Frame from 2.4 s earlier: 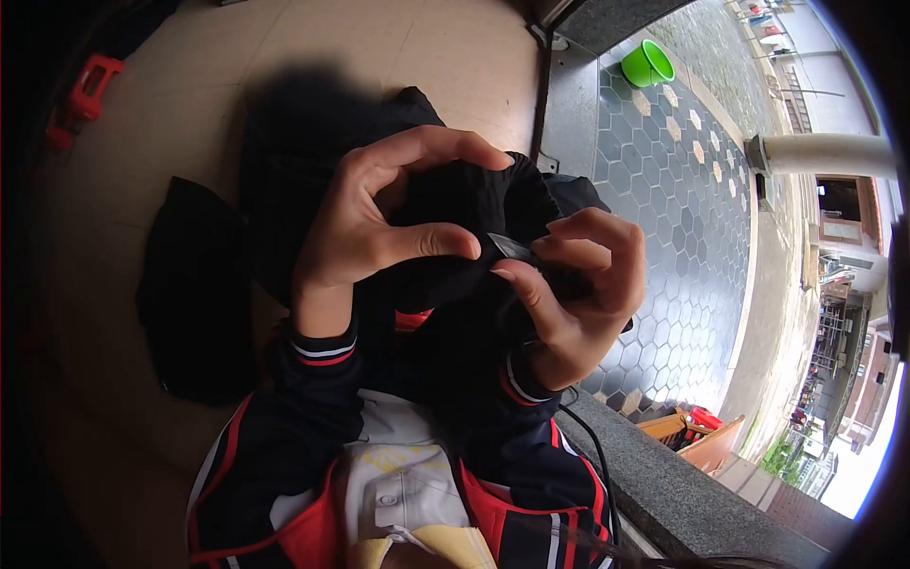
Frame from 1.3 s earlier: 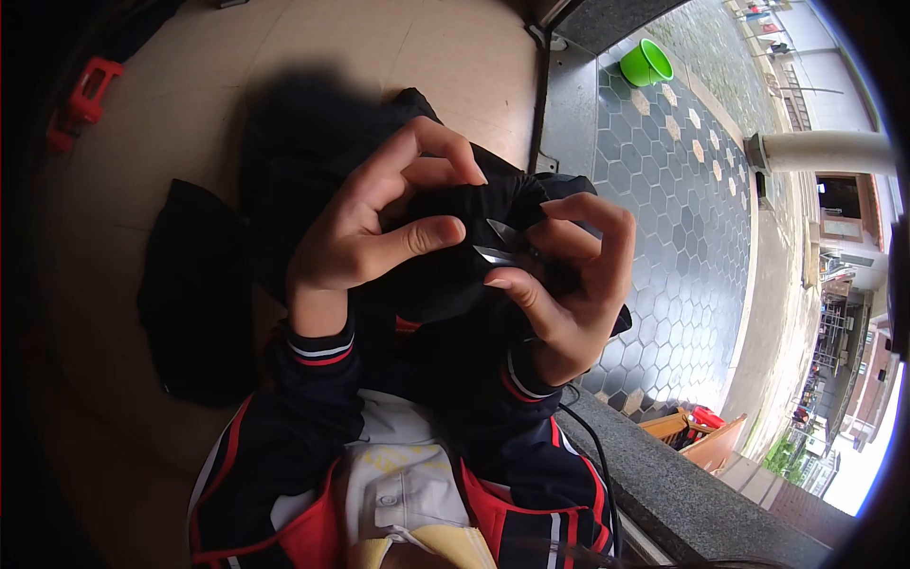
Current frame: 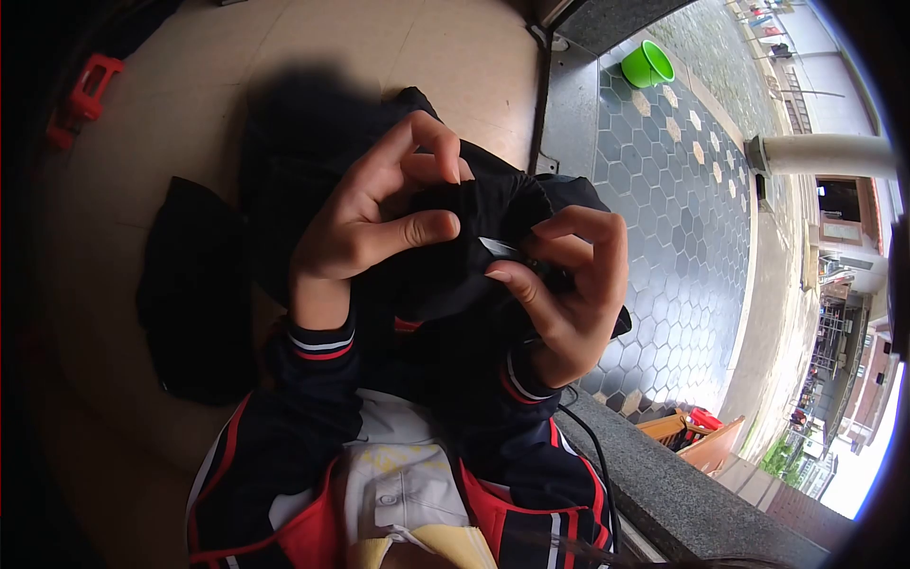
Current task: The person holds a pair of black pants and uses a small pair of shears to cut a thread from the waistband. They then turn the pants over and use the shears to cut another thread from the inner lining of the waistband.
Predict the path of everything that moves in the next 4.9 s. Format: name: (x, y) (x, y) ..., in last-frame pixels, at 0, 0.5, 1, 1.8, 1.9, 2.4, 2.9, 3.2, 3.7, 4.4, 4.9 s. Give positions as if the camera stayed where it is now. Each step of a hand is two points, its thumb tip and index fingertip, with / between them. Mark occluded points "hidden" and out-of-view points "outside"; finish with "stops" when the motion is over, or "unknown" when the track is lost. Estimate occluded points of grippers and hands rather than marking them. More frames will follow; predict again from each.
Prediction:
black pants: (444, 273) (453, 265) (457, 267) (473, 266) (469, 270) (476, 266) (467, 254) (450, 273) (460, 276) (461, 278) (465, 270)
small thread shears: (523, 259) (556, 265) (561, 256) (581, 246) (547, 248) (574, 249) (641, 250) (539, 273) (539, 238) (554, 256) (567, 254)
left hand: (457, 244)/(447, 170) (453, 245)/(425, 172) (475, 231)/(428, 168) (471, 228)/(438, 163) (472, 237)/(442, 172) (480, 235)/(435, 184) (459, 228)/(429, 178) (458, 241)/(424, 184) (458, 245)/(439, 198) (458, 250)/(435, 197) (457, 243)/(431, 189)
right hand: (478, 269)/(549, 223) (501, 273)/(588, 222) (487, 230)/(527, 237) (531, 238)/(563, 211) (493, 255)/(532, 213) (532, 229)/(551, 234) (616, 203)/(619, 183) (490, 235)/(511, 205) (489, 231)/(506, 198) (498, 215)/(521, 203) (527, 214)/(543, 211)

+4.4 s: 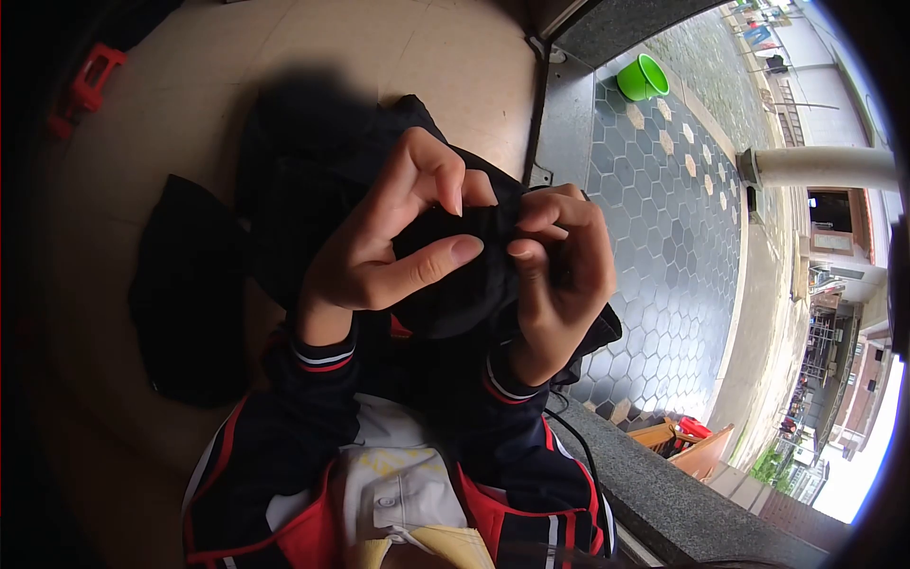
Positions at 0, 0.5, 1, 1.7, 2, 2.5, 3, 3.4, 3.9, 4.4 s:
black pants: (472, 282) (475, 274) (463, 254) (467, 268) (470, 273) (476, 265) (464, 255) (451, 262) (446, 268) (447, 270)
small thread shears: (557, 263) (570, 262) (589, 265) (559, 254) (564, 258) (602, 264) (547, 244) (526, 256) (522, 270) (521, 267)
left hand: (469, 256)/(450, 205) (467, 249)/(446, 197) (449, 219)/(458, 166) (474, 243)/(492, 176) (479, 244)/(500, 182) (485, 224)/(516, 187) (460, 228)/(493, 167) (457, 228)/(491, 173) (460, 230)/(492, 180) (459, 234)/(493, 185)
right hand: (506, 224)/(529, 213) (532, 224)/(548, 221) (660, 311)/(593, 211) (505, 226)/(523, 213) (521, 223)/(533, 212) (694, 302)/(615, 195) (524, 239)/(540, 211) (490, 265)/(522, 214) (484, 279)/(515, 225) (488, 269)/(510, 221)

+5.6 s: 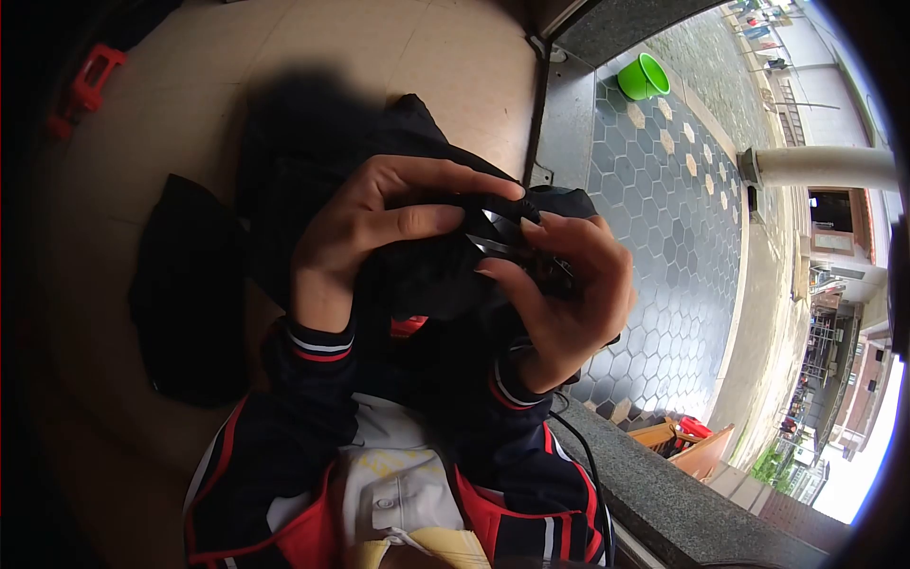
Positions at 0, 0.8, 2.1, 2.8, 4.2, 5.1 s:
black pants: (434, 267) (434, 271) (456, 189) (450, 232) (420, 224) (356, 210)
small thread shears: (523, 248) (523, 250) (572, 298) (574, 353) (544, 390) hidden
left hand: (450, 225)/(502, 183) (451, 238)/(500, 195) (459, 257)/(496, 220) (336, 236)/(314, 200) (342, 157)/(324, 140) (249, 189)/(232, 165)
right hand: (470, 266)/(552, 216) (475, 262)/(581, 218) (480, 267)/(525, 237) (525, 270)/(558, 299) (490, 314)/(528, 308) (381, 360)/(372, 330)

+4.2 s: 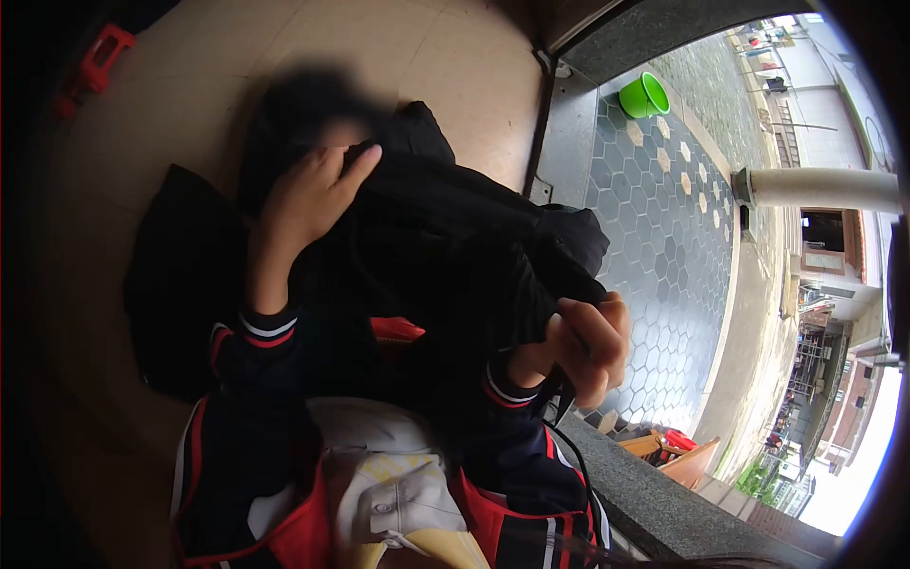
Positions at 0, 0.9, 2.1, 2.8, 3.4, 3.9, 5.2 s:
black pants: (448, 235) (376, 215) (347, 238) (373, 198) (365, 209) (349, 207) (389, 251)
small thread shears: (564, 391) hidden (452, 302) (542, 184) (532, 207) (506, 186) (564, 300)
left hand: (367, 162)/(348, 144) (267, 186)/(251, 160) (239, 287)/(239, 266) (250, 129)/(285, 124) (268, 150)/(289, 156) (217, 145)/(229, 120) (232, 168)/(237, 169)
right hand: (515, 322)/(554, 317) (391, 363)/(385, 333) (470, 300)/(445, 271) (560, 153)/(525, 123) (589, 183)/(519, 132) (475, 169)/(450, 162) (542, 290)/(558, 282)

